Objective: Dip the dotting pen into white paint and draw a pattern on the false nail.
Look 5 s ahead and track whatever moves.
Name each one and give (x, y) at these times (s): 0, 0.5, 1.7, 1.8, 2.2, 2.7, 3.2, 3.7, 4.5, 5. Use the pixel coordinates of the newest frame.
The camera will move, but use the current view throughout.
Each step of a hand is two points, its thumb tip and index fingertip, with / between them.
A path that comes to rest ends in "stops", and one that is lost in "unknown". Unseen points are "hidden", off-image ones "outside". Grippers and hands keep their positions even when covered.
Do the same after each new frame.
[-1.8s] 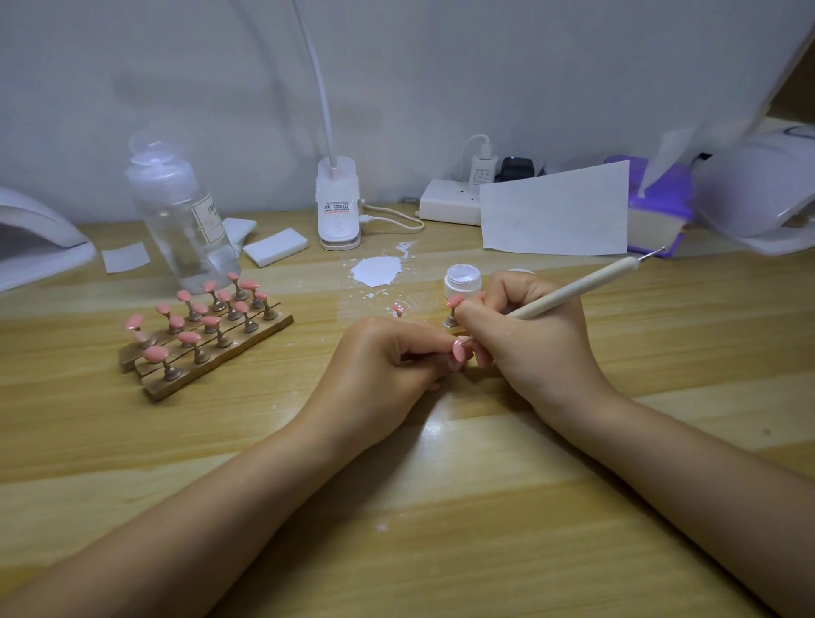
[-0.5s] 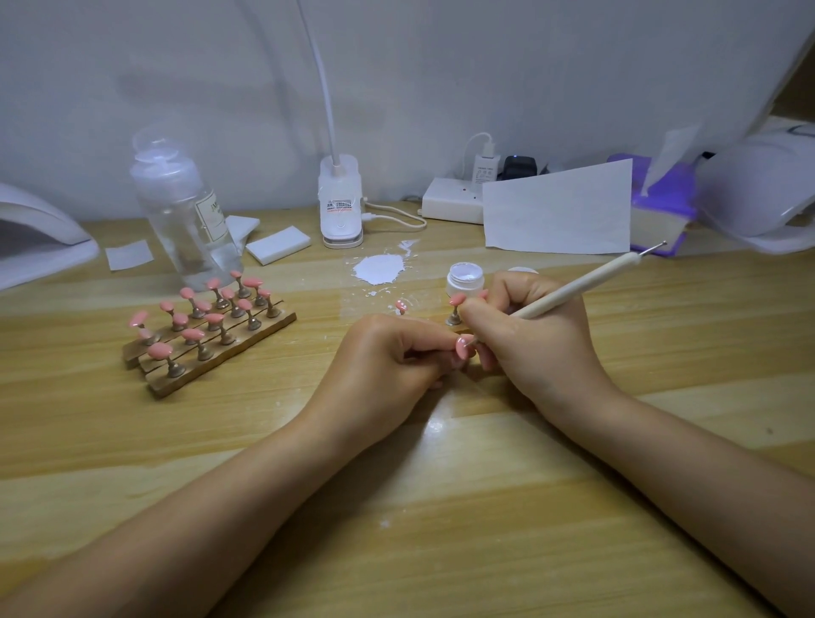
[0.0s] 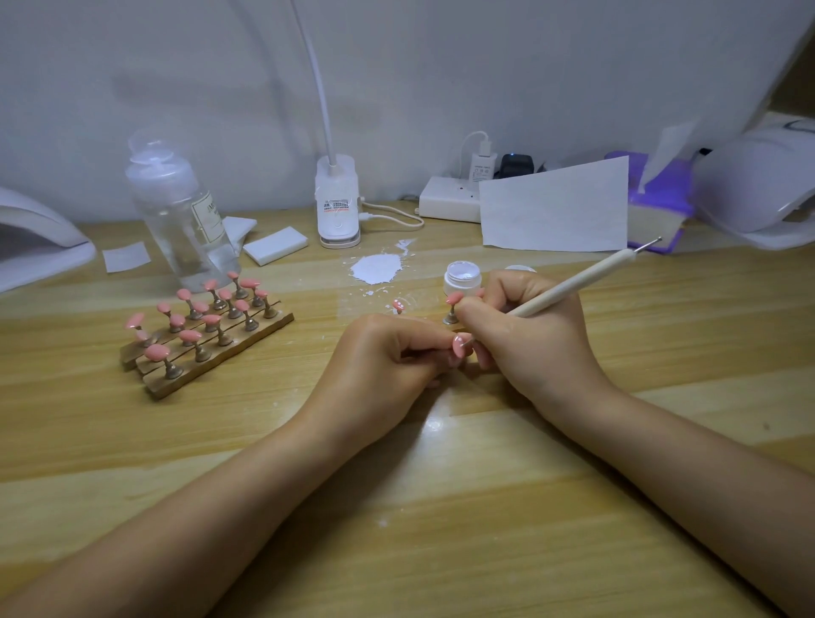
left hand: (458, 352)/(490, 356) (459, 352)/(485, 360) (457, 352)/(483, 358) (454, 352)/(483, 355) (456, 352)/(482, 357) (459, 351)/(482, 358) (454, 352)/(479, 361) (461, 350)/(472, 355) (456, 351)/(476, 348) (453, 352)/(478, 344)
right hand: (451, 305)/(496, 335) (452, 306)/(495, 335) (450, 304)/(495, 336) (452, 303)/(495, 336) (456, 308)/(494, 336) (450, 304)/(493, 332) (450, 304)/(495, 331) (456, 264)/(483, 325) (453, 304)/(498, 336) (456, 305)/(497, 337)

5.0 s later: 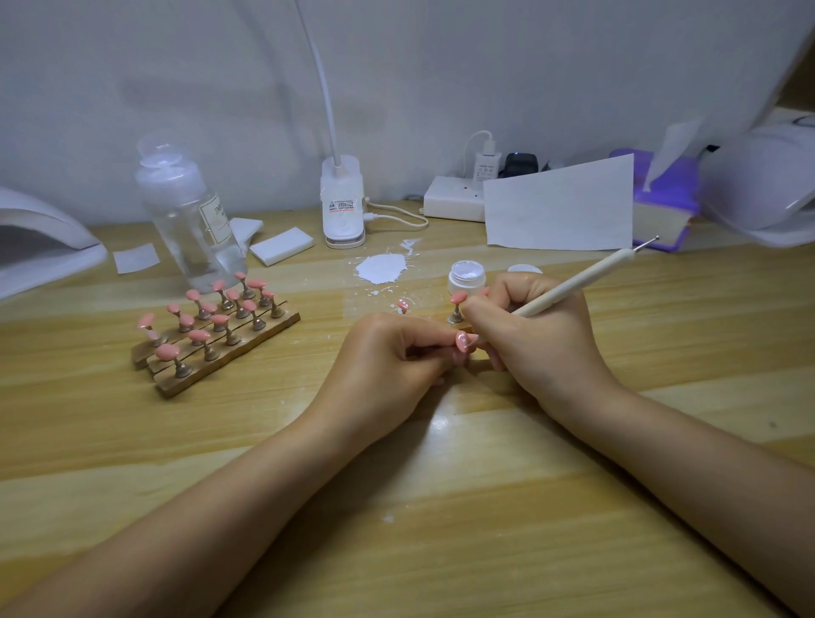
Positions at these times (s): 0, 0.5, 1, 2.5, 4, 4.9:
white dotting pen: (563, 291) (572, 286) (570, 294) (565, 295) (625, 206) (553, 169)
right hand: (460, 304)/(501, 336) (458, 267)/(494, 319) (454, 312)/(497, 316) (457, 315)/(505, 325) (508, 203)/(553, 225) (476, 198)/(501, 202)

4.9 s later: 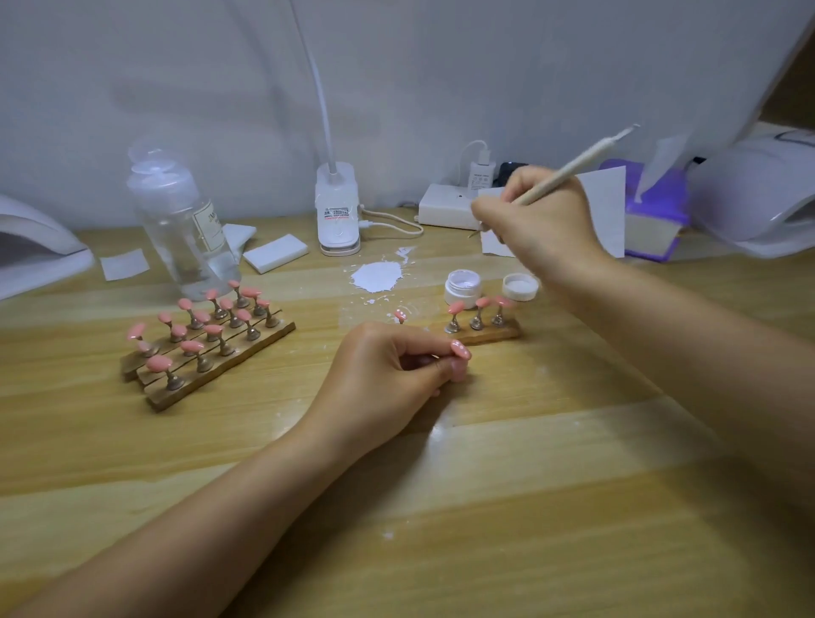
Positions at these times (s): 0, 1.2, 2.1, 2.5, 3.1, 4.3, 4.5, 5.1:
white dotting pen: (550, 182) (575, 311) stops
right hand: (474, 209)/(498, 214) (461, 321)/(510, 336) (462, 319)/(511, 336) (465, 321)/(512, 338) (463, 320)/(512, 341) (462, 316)/(507, 337) (463, 314)/(509, 336) (464, 314)/(511, 331)

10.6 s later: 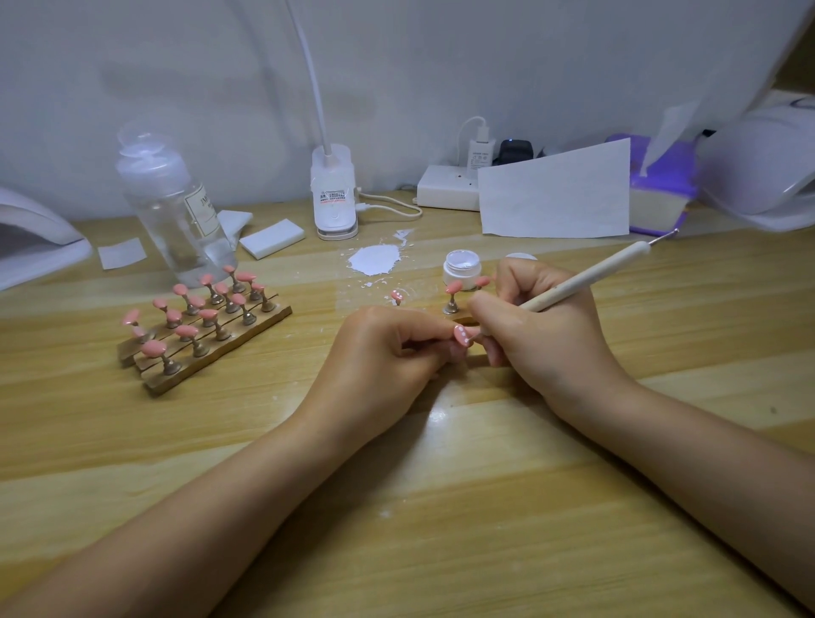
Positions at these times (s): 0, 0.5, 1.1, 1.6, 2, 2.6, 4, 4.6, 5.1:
white dotting pen: (572, 284) (573, 284) (616, 281) (616, 279) (612, 279) (600, 282) (485, 198) (556, 171) (600, 283)
pink false nail on metal holder: (461, 335) (461, 335) (465, 328) (415, 266) (422, 292) stops
pink false nail on metal holder: (453, 288) (453, 288) (453, 288) (453, 288) (453, 288) (457, 290) (482, 334) stops
left hand: (454, 344)/(478, 340) (453, 344)/(477, 342) (461, 337)/(479, 328) (429, 275)/(418, 230) (431, 304)/(435, 263) (467, 303)/(464, 301) (476, 346)/(494, 337) (478, 345)/(494, 336) (480, 344)/(491, 327)
right hand: (457, 295)/(512, 318) (465, 299)/(512, 319) (499, 262)/(548, 293) (504, 259)/(552, 285) (503, 257)/(547, 282) (496, 269)/(536, 298) (456, 231)/(472, 235) (466, 153)/(492, 195) (470, 265)/(530, 303)

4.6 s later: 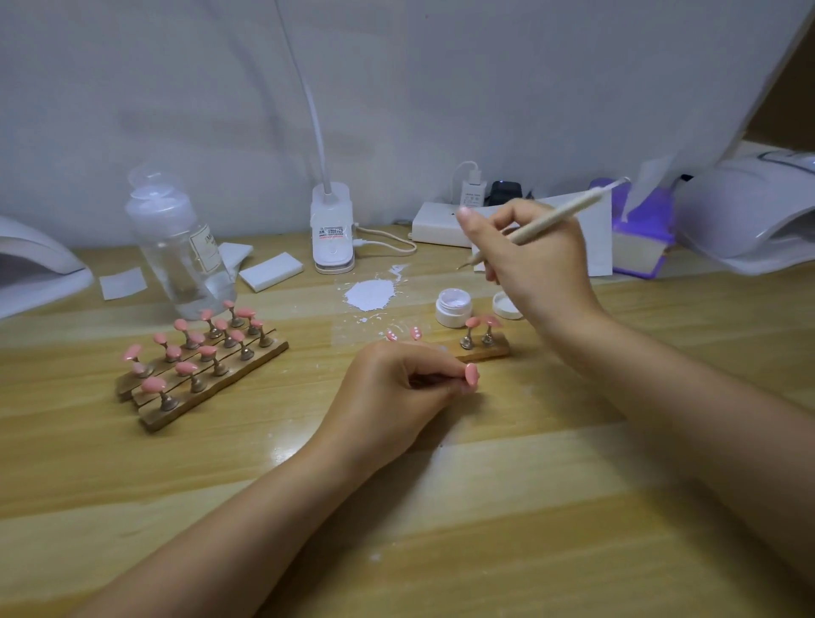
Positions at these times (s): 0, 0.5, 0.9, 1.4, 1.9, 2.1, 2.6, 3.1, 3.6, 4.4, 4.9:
white dotting pen: (540, 226) (580, 333) (575, 329) (574, 327) (575, 328) (574, 327) (574, 328) (575, 328) (575, 327) (583, 327) (552, 225)
right hand: (458, 206)/(481, 244) (460, 311)/(516, 350) (469, 337)/(510, 355) (466, 338)/(507, 356) (468, 335)/(508, 356) (467, 339)/(506, 356) (467, 336)/(504, 357) (467, 336)/(508, 357) (467, 336)/(506, 357) (472, 326)/(511, 354) (461, 219)/(493, 260)

